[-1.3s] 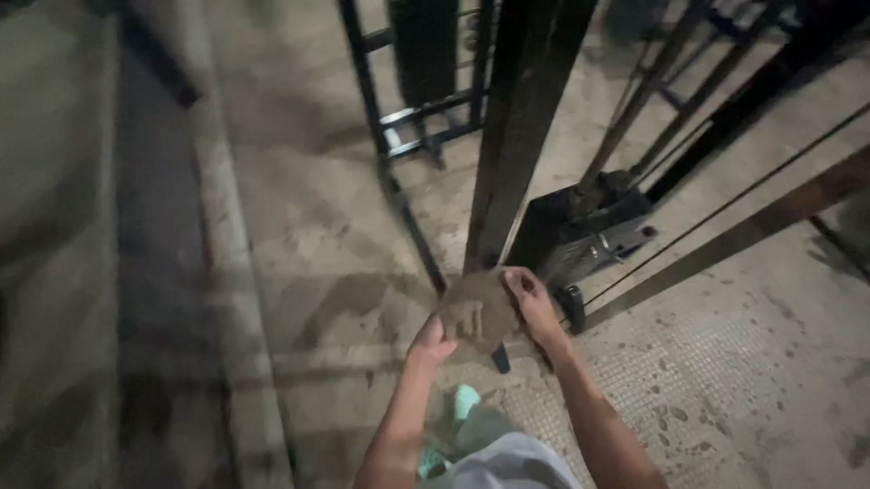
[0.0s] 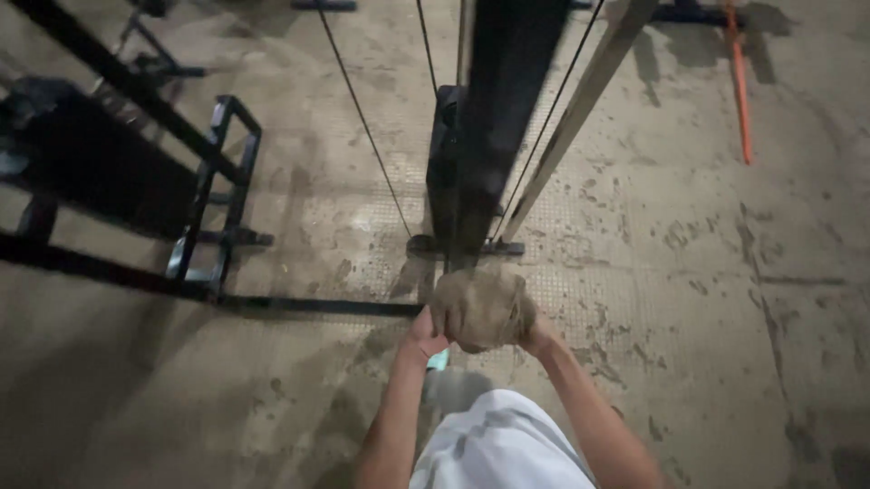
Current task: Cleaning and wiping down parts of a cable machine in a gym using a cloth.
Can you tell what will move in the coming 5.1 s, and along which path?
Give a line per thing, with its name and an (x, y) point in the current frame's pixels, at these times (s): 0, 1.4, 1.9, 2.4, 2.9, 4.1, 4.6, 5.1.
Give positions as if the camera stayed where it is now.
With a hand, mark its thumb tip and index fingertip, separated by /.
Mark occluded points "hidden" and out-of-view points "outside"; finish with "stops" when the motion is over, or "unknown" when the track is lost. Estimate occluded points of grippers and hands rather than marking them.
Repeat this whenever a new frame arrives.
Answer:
brown cleaning cloth: (481, 310) (377, 187) (363, 56) (474, 28) outside hidden (475, 7) outside
left hand: (439, 296)/(458, 293) (363, 183)/(388, 195) (369, 126)/(362, 30) (456, 119)/(486, 17) outside unknown
right hand: (515, 294)/(496, 291) (404, 205)/(413, 206) (448, 141)/(502, 152) (497, 143)/(566, 125) (493, 76)/(597, 21) unknown

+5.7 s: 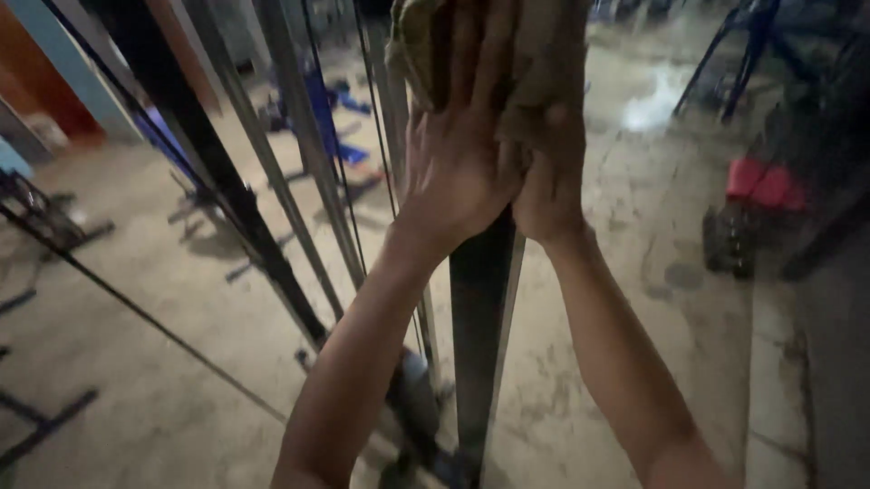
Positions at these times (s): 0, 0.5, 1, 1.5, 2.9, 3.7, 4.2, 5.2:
brown cleaning cloth: (489, 61) (469, 299) (466, 342) (464, 228) (486, 365) (480, 374) (494, 265) (496, 317)
left hand: (518, 121)/(490, 23) (514, 340)/(501, 298) (509, 375)/(492, 334) (509, 273)/(482, 223) (519, 392)/(515, 364) (511, 391)/(489, 363) (505, 289)/(509, 283) (469, 385)/(455, 358)
right hand: (549, 127)/(549, 63) (503, 334)/(526, 283) (501, 364)/(521, 321) (513, 286)/(541, 230) (509, 375)/(520, 339) (528, 430)/(533, 405) (553, 322)/(549, 278) (485, 316)/(535, 272)

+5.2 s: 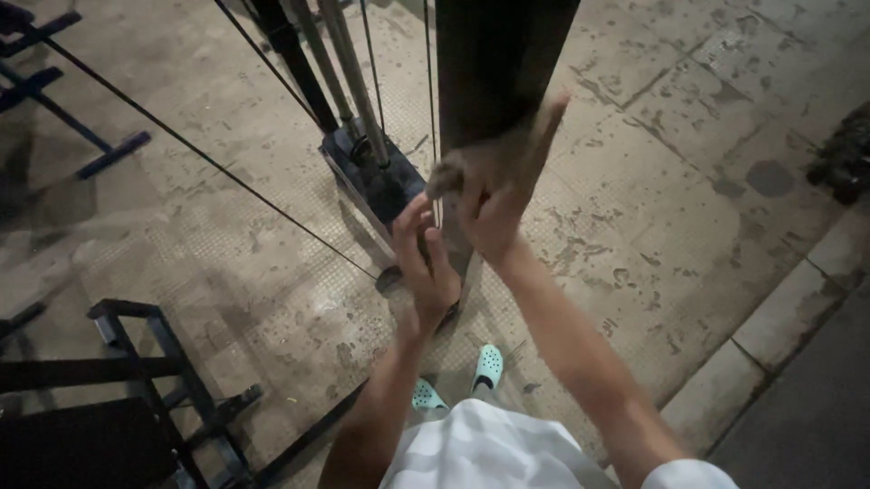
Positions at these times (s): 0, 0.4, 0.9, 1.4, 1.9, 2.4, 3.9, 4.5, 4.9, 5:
brown cleaning cloth: (483, 163) (475, 220) (494, 121) (460, 223) (469, 250) (456, 267) (410, 201) (413, 173) stops
left hand: (428, 232)/(424, 198) (414, 257)/(411, 238) (384, 255)/(386, 237) (410, 239)/(400, 204) (414, 236)/(419, 223) (405, 245)/(408, 233) (358, 203)/(369, 200) (372, 175)/(372, 173) (373, 167)/(369, 151) (374, 174)/(369, 151)
right hand: (471, 159)/(555, 116) (475, 218)/(506, 199) (449, 137)/(447, 86) (440, 233)/(437, 199) (453, 255)/(450, 242) (459, 261)/(455, 251) (417, 189)/(418, 184) (404, 182)/(408, 154) (401, 189)/(415, 167) (401, 189)/(408, 168)

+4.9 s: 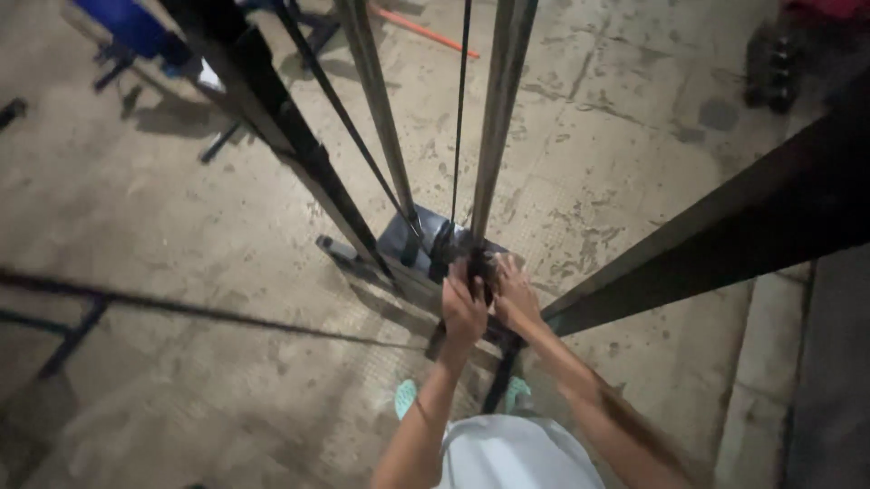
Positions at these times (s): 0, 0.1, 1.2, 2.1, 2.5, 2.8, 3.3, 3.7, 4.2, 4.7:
brown cleaning cloth: (500, 269) (494, 270) (496, 265) (464, 290) (467, 295) (475, 295) (487, 304) (473, 281) (479, 282) (482, 278)
left hand: (474, 280)/(459, 263) (476, 286)/(461, 264) (475, 303)/(459, 281) (435, 290)/(422, 282) (447, 296)/(437, 290) (465, 293)/(469, 277) (464, 307)/(472, 288) (454, 291)/(434, 267) (470, 298)/(470, 283) (473, 297)/(460, 280)
right hand: (491, 285)/(496, 257) (489, 285)/(486, 260) (494, 265)/(493, 246) (438, 301)/(429, 281) (459, 313)/(449, 282) (491, 289)/(483, 257) (505, 294)/(509, 281) (485, 276)/(485, 275) (479, 286)/(485, 250) (466, 303)/(474, 275)

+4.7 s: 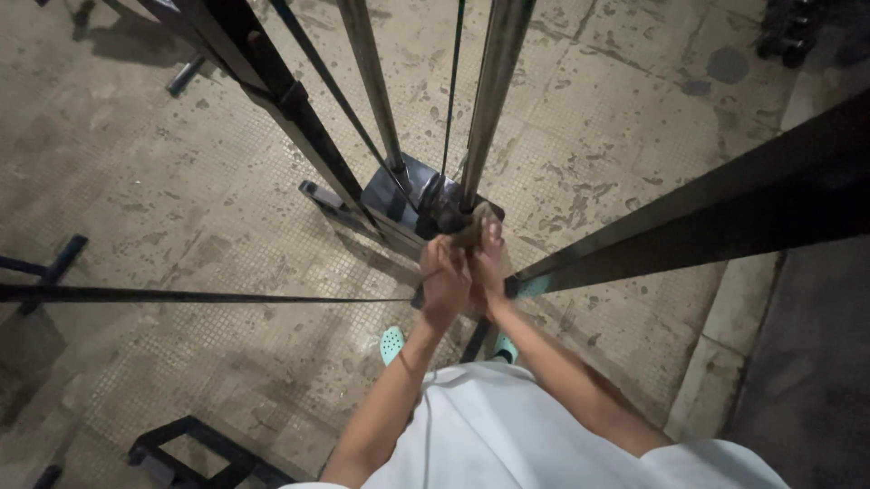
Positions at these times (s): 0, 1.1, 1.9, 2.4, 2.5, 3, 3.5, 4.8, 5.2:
brown cleaning cloth: (470, 231) (431, 226) (396, 211) (393, 210) (392, 209) (379, 201) (440, 246) (391, 184) (387, 173)
left hand: (460, 251)/(448, 233) (435, 237)/(414, 212) (419, 213)/(395, 193) (412, 209)/(392, 190) (406, 204)/(387, 185) (410, 211)/(387, 188) (471, 270)/(454, 245) (392, 179)/(380, 163) (397, 165)/(374, 160)
right hand: (453, 255)/(463, 227) (440, 251)/(434, 234) (484, 244)/(483, 234) (461, 271)/(465, 264) (465, 263)/(469, 254) (475, 254)/(476, 232) (477, 233)/(485, 208) (415, 233)/(411, 204) (422, 227)/(414, 209)

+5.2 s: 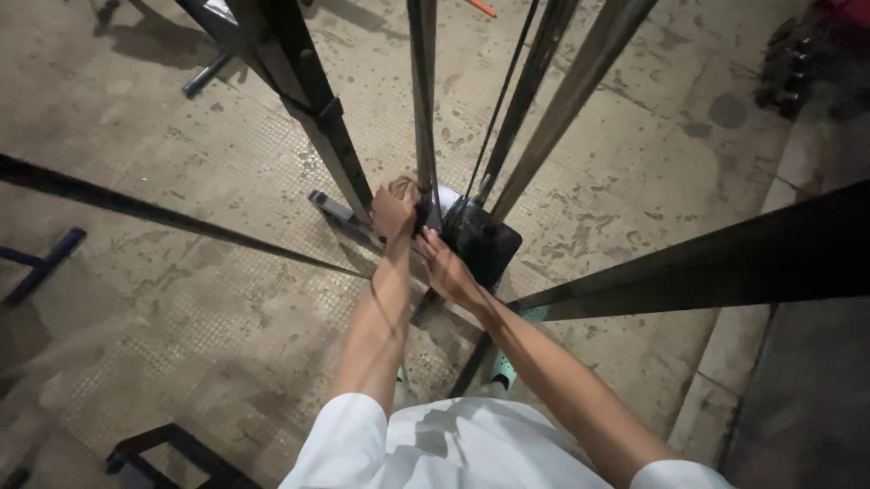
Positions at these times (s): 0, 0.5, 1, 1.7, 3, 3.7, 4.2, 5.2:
brown cleaning cloth: (401, 193) (393, 209) (420, 239) (516, 261) (479, 219) (489, 232) (446, 283) (407, 196)
left hand: (412, 186)/(390, 179) (396, 205)/(399, 196) (421, 241)/(413, 237) (508, 270)/(508, 260) (475, 264)/(464, 245) (460, 271)/(464, 250) (431, 264)/(432, 258) (425, 196)/(415, 184)
right hand: (431, 248)/(424, 229) (421, 265)/(414, 234) (434, 280)/(435, 253) (511, 257)/(524, 243) (478, 234)/(473, 225) (497, 249)/(488, 239) (454, 284)/(446, 282) (421, 267)/(424, 249)

